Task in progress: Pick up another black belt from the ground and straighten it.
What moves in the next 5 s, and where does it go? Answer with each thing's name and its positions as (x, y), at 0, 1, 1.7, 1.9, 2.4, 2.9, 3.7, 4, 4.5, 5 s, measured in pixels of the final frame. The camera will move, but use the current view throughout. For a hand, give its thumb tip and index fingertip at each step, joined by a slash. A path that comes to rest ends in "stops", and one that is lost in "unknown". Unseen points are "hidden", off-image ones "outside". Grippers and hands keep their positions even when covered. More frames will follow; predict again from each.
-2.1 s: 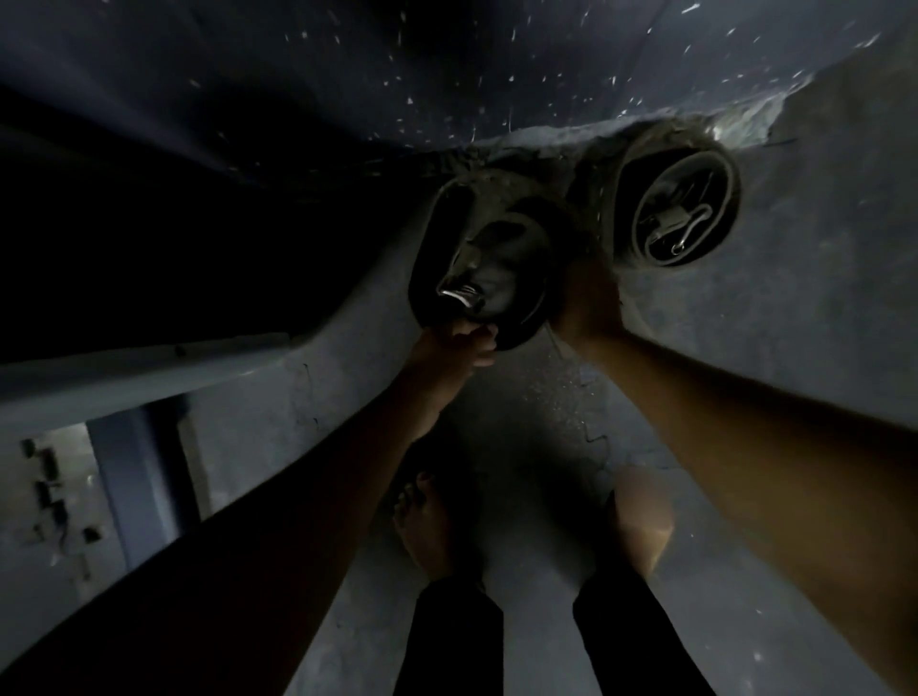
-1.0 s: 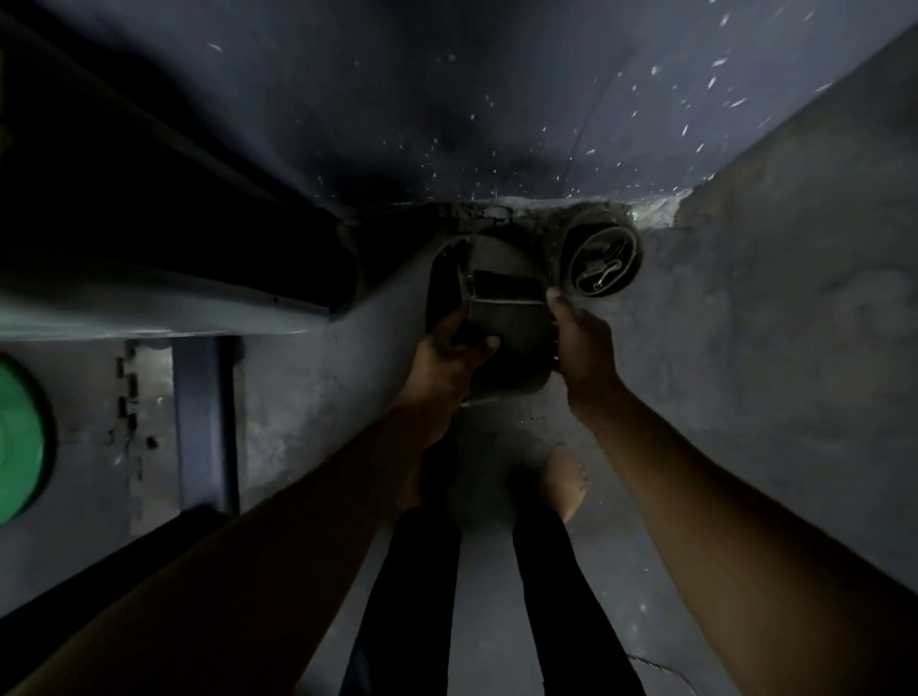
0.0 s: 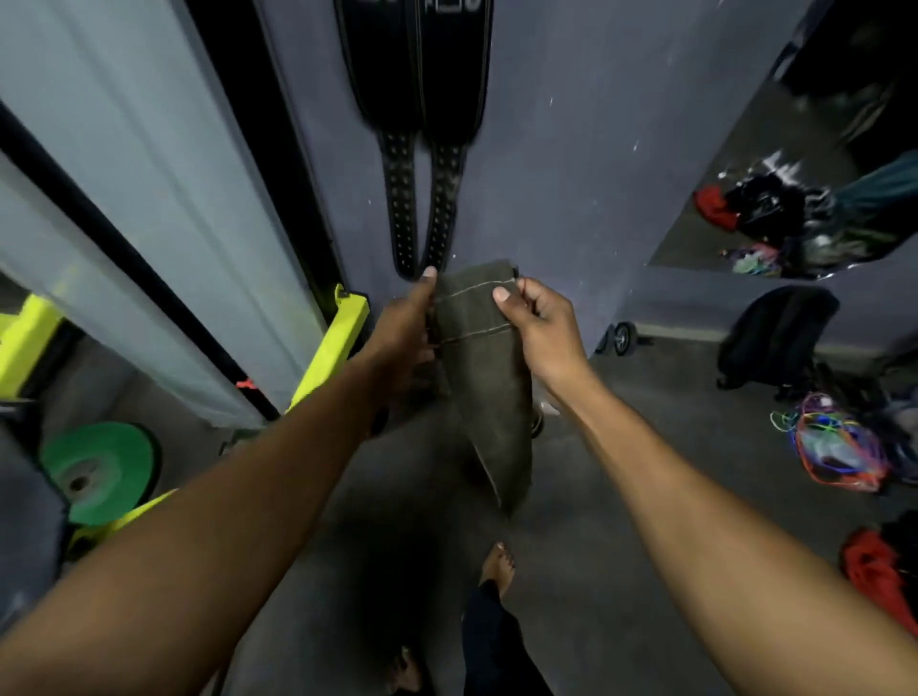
olive green weightlifting belt: (489, 385) (469, 279) (457, 299) (440, 311) (438, 296) (453, 319) (462, 331) (471, 341) (439, 342) (388, 309)
left hand: (440, 272)/(463, 307) outside outside outside outside outside outside outside outside outside
right hand: (499, 294)/(487, 302) outside (433, 47)/outside (466, 32)/outside outside outside outside outside/(478, 18) outside/(481, 0) outside

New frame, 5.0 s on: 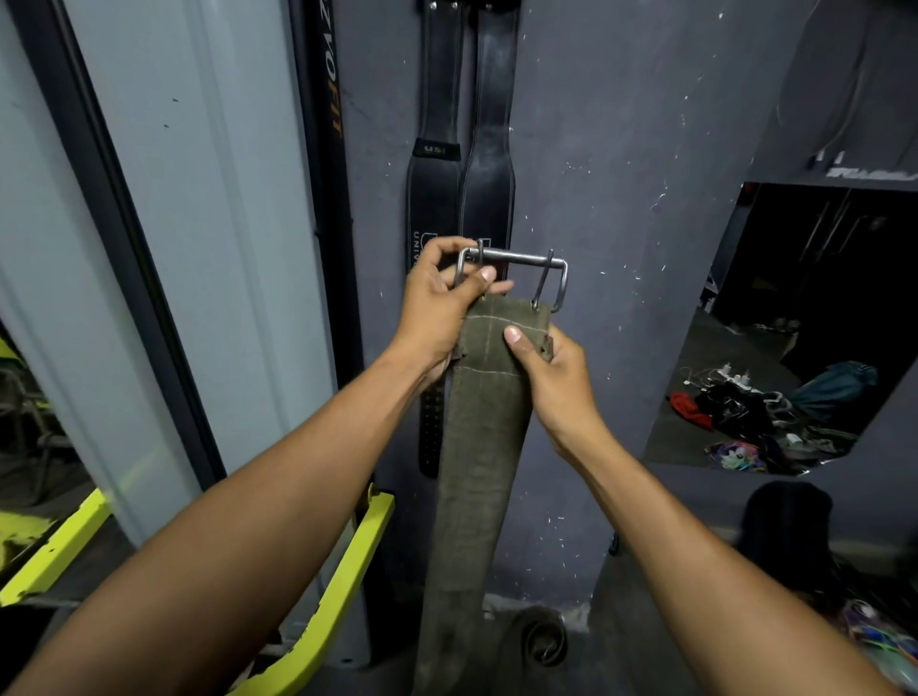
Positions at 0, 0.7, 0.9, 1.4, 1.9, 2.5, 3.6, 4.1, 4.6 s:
olive green weightlifting belt: (470, 502) (488, 444) (484, 443) (491, 410) (494, 399) (494, 422) (499, 463) (489, 436) (472, 460)
left hand: (491, 279)/(477, 253) (480, 437)/(482, 431) (488, 286)/(493, 276) (485, 533)/(473, 506) (495, 487)/(485, 453) (499, 346)/(504, 335) (494, 248)/(503, 245) (467, 212)/(480, 208) (500, 288)/(508, 272)
right hand: (510, 332)/(502, 320) (507, 190)/(502, 195) (513, 204)/(505, 210) (555, 108)/(544, 126) (555, 84)/(538, 109) (531, 164)/(519, 177) (515, 306)/(510, 295) (478, 529)/(480, 515) (536, 239)/(522, 257)

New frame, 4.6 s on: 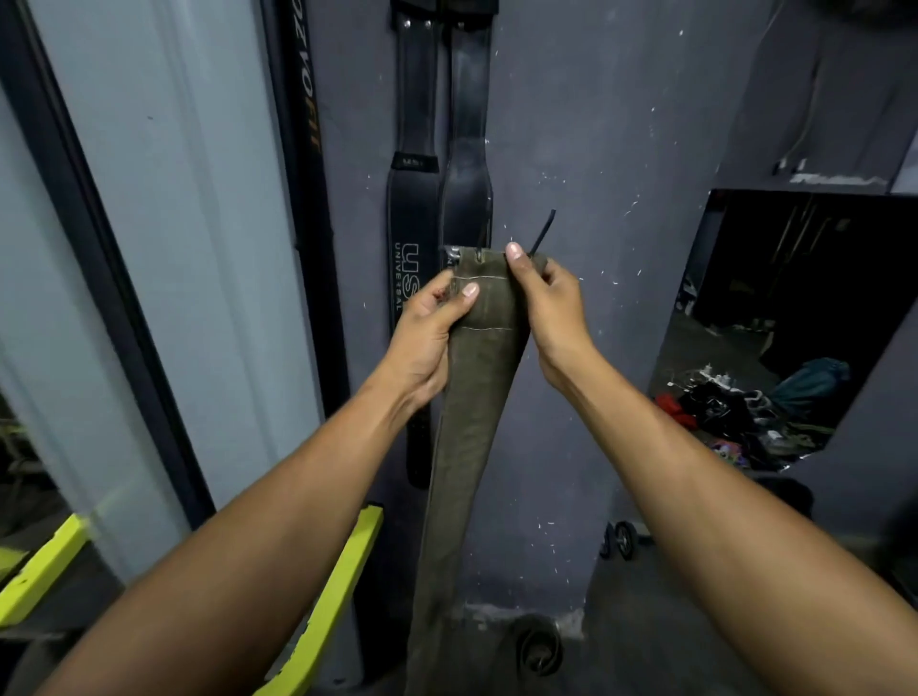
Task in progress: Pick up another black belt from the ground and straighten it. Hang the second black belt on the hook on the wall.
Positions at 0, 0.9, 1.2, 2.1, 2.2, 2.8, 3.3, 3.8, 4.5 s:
olive green weightlifting belt: (456, 466) (509, 462) (517, 404) (532, 231) (530, 217) (532, 142) (548, 138) (523, 148) (514, 171)
left hand: (478, 296)/(486, 280) (477, 202)/(488, 229) (503, 133)/(522, 171) outside/(517, 31) outside/(516, 7) outside outside outside (512, 69)/(497, 39)
right hand: (511, 248)/(499, 265) (536, 194)/(521, 222) (570, 121)/(555, 160) outside/(554, 19) outside/(551, 0) outside outside outside outside/(535, 10)

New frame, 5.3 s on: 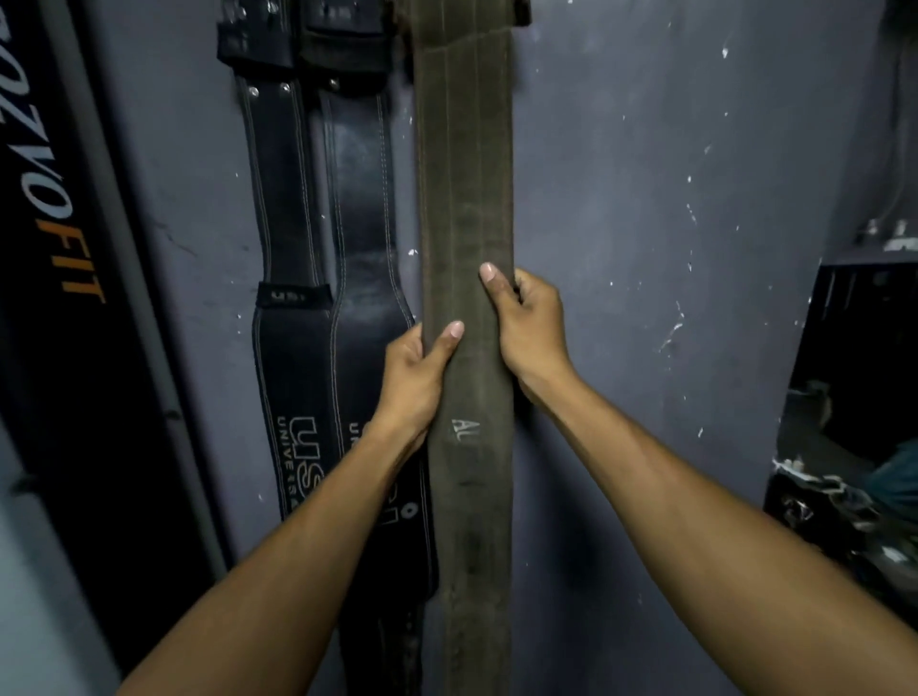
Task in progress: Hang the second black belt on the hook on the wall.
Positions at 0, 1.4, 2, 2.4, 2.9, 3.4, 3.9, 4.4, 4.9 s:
olive green weightlifting belt: (470, 387) outside stops
left hand: (457, 328)/(467, 325) outside outside outside outside outside outside outside outside
right hand: (484, 262)/(480, 302) outside outside outside outside outside outside outside outside

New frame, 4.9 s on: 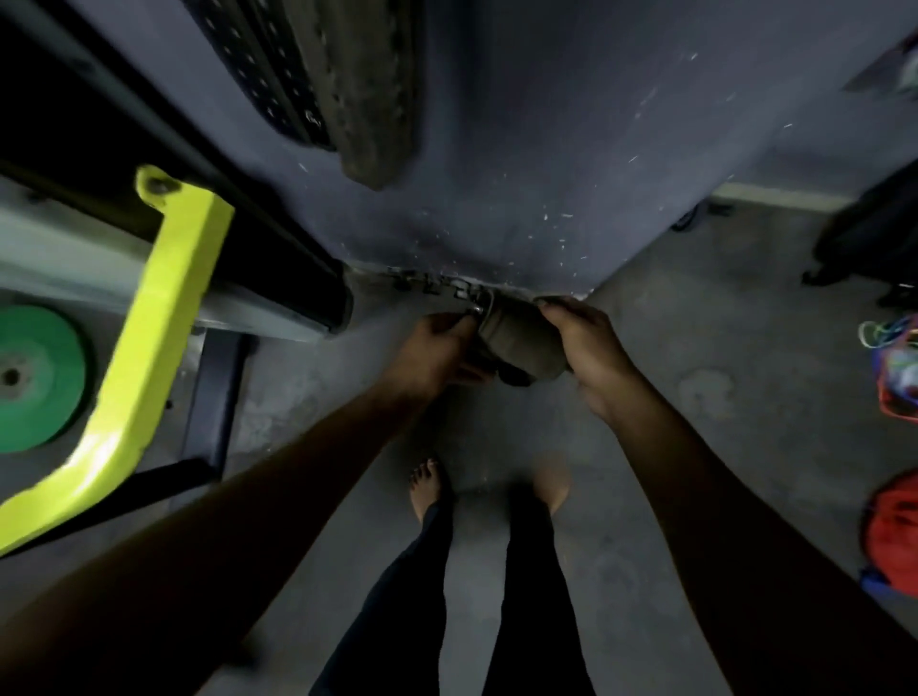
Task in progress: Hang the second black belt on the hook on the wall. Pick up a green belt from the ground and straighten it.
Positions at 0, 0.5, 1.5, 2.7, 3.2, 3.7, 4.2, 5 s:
right hand: (539, 301)/(529, 303) outside/(665, 163) unknown

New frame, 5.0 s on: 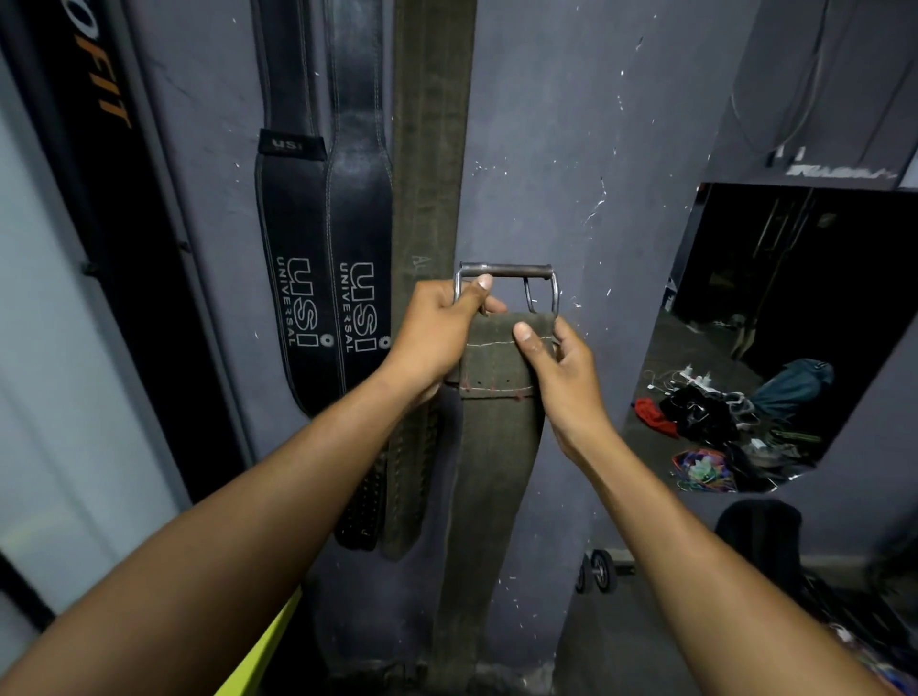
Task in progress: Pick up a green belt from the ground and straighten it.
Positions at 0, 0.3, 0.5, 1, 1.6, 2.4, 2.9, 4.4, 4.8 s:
olive green belt with red stitching: (488, 481) (491, 486) (494, 489) (494, 496) (514, 481) (528, 502) (516, 478) (493, 384) (484, 417)
left hand: (484, 277)/(499, 313) (469, 279)/(484, 308) (514, 294)/(489, 350) (563, 351)/(546, 338) (505, 330)/(474, 317) (509, 361)/(494, 298) (503, 369)/(519, 370) (481, 463)/(484, 457) (476, 290)/(487, 291)
right hand: (516, 325)/(518, 326) (468, 371)/(520, 317) (461, 396)/(505, 321) (516, 379)/(505, 365) (537, 350)/(516, 351) (542, 344)/(535, 363) (538, 309)/(531, 338) (514, 199)/(514, 190) (502, 250)/(496, 247)

